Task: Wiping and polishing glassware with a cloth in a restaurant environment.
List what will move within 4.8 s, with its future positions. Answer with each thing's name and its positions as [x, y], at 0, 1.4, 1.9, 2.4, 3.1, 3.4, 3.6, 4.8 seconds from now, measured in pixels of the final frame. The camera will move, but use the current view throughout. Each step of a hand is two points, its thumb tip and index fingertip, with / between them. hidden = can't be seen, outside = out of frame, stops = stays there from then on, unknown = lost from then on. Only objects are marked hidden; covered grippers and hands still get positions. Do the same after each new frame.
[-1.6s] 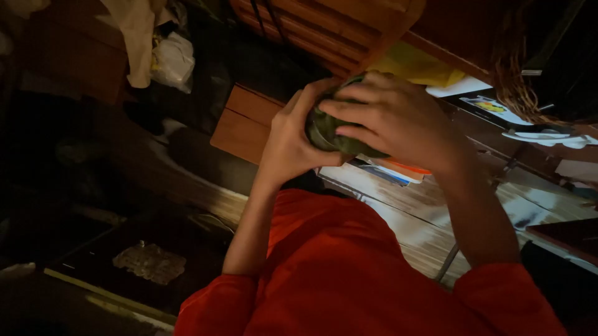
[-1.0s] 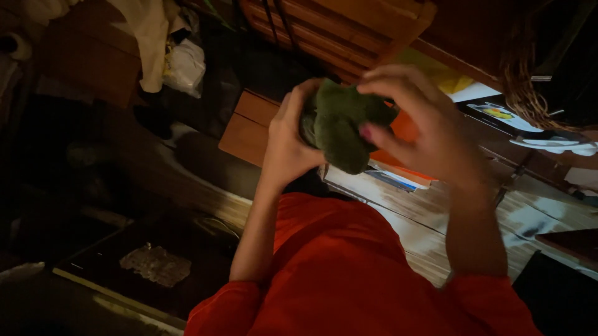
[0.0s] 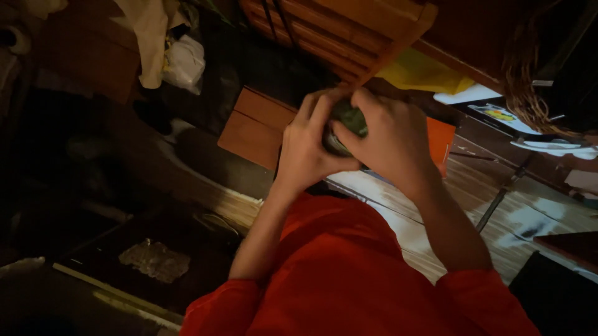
clear wine glass: [342, 131] [334, 119] [334, 128] [319, 136] [333, 134] [337, 128] [334, 132] [315, 130]
green cloth: [348, 123] [339, 122] [338, 151] [328, 143] [337, 137] [340, 132] [331, 136] [348, 83]
left hand: [357, 154]/[347, 90] [346, 148]/[327, 86] [353, 153]/[337, 96] [338, 167]/[334, 106] [357, 158]/[335, 102] [357, 160]/[322, 77] [358, 164]/[329, 82] [335, 152]/[321, 102]
right hand: [333, 124]/[354, 109] [341, 136]/[338, 94] [357, 152]/[337, 129] [337, 148]/[337, 125] [355, 149]/[324, 137] [367, 157]/[335, 120] [358, 145]/[332, 121] [344, 140]/[323, 120]

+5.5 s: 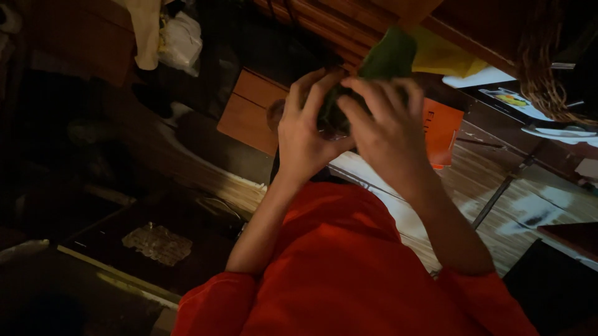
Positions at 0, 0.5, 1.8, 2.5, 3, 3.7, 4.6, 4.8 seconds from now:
clear wine glass: [327, 112] [339, 112] [328, 110] [328, 90] [317, 96] [271, 96] [214, 44] outside
green cloth: [374, 70] [346, 110] [357, 112] [369, 128] [370, 133] [288, 170] [224, 139] [220, 111]
left hand: [354, 126]/[338, 73] [353, 134]/[335, 75] [342, 135]/[324, 78] [347, 110]/[311, 55] [348, 116]/[297, 64] [298, 131]/[240, 53] [208, 89]/outside [202, 50]/outside
right hand: [351, 116]/[345, 97] [348, 117]/[346, 79] [365, 114]/[373, 84] [337, 154]/[349, 96] [378, 121]/[372, 115] [264, 134]/[306, 58] [215, 94]/[258, 16] [209, 61]/outside

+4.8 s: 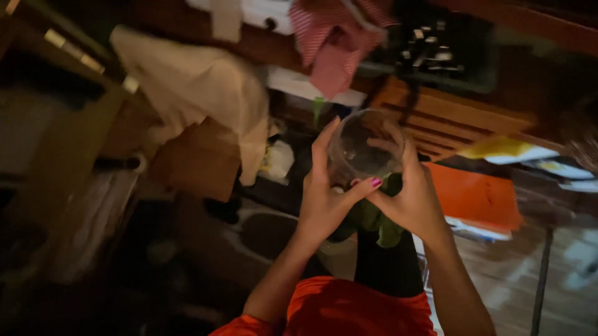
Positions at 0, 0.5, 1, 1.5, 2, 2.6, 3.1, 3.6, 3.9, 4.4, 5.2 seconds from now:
clear wine glass: [367, 147] [380, 73] outside hidden hidden hidden hidden hidden hidden hidden hidden
green cloth: [374, 217] [403, 157] [514, 77] hidden hidden hidden hidden hidden hidden hidden hidden
left hand: [376, 181]/[336, 120] [396, 103]/[335, 60] outside unknown
right hand: [359, 181]/[389, 121] [376, 117]/[382, 60] [452, 56]/outside unknown

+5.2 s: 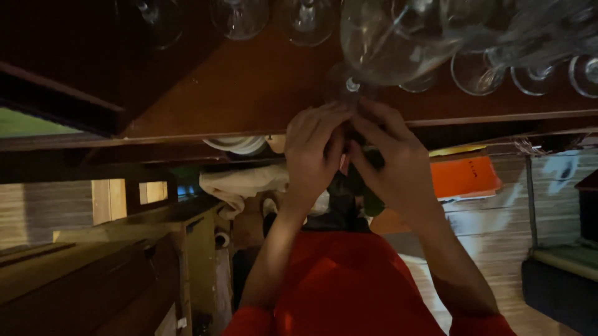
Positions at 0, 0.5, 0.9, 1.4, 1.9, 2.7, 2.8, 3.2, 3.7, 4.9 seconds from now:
clear wine glass: [385, 45] [381, 29] [384, 24] [378, 21] [379, 20] [373, 25] [373, 25] [373, 25] hidden hidden
green cloth: [364, 187] [357, 184] [358, 185] [355, 185] [355, 183] [367, 191] [378, 197] [455, 212] [485, 223] [469, 254]
left hand: [338, 127]/[346, 111] [338, 126]/[350, 98] [338, 125]/[351, 95] [340, 125]/[353, 90] [342, 122]/[351, 91] [346, 135]/[359, 120] [357, 145]/[369, 134] [430, 172]/[440, 165] [465, 197]/[470, 193] [457, 235]/[460, 237]
right hand: [353, 144]/[352, 115] [351, 142]/[356, 102] [351, 140]/[357, 97] [352, 136]/[360, 91] [352, 138]/[360, 88] [363, 144]/[369, 105] [374, 148]/[380, 114] [452, 175]/[457, 161] [478, 198]/[481, 189] [467, 239]/[471, 235]

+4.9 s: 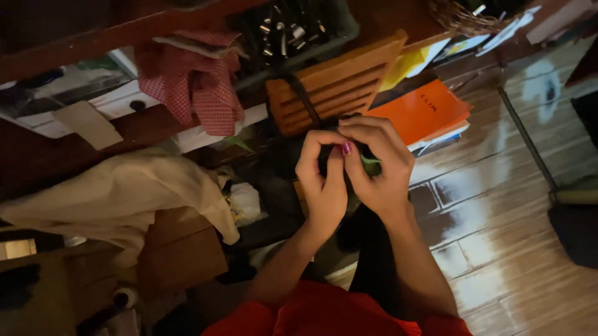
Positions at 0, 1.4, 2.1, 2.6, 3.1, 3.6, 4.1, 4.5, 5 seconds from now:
green cloth: [360, 166] outside outside outside outside outside outside outside outside
left hand: [338, 145]/[342, 144] [596, 40]/[590, 29] outside outside outside outside outside outside [544, 55]/[508, 26]
right hand: [349, 142]/[347, 128] outside outside outside outside outside outside outside outside

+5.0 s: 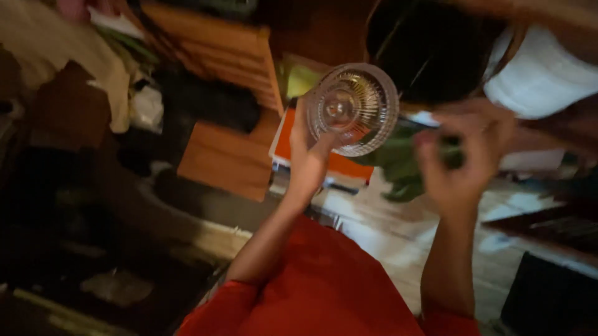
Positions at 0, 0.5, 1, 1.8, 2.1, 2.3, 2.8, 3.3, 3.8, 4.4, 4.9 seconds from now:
green cloth: [409, 161] [297, 163] [249, 164] [179, 131] [177, 133] [183, 144] [183, 130] [180, 131] [176, 123] [197, 122] [203, 116]
ribbed glass dessert bowl: [351, 109] [274, 167] [207, 159] [96, 115] [98, 121] [92, 120] [99, 117] [118, 125] [139, 110] [84, 107] [116, 116]
left hand: [333, 132]/[328, 91] [278, 159]/[277, 145] [244, 163]/[242, 136] [159, 108]/[174, 101] [164, 111]/[183, 109] [162, 113]/[179, 109] [161, 114]/[176, 106] [174, 116]/[192, 113] [182, 113]/[200, 111] [160, 106]/[169, 99] [169, 103]/[188, 104]
right hand: [408, 138]/[422, 120] [304, 181]/[310, 151] [251, 172]/[240, 141] [170, 157]/[157, 140] [195, 146]/[173, 117] [179, 152]/[173, 127] [173, 144]/[161, 117] [188, 137]/[178, 123] [170, 125]/[175, 104] [199, 148]/[193, 130] [201, 146]/[191, 127]

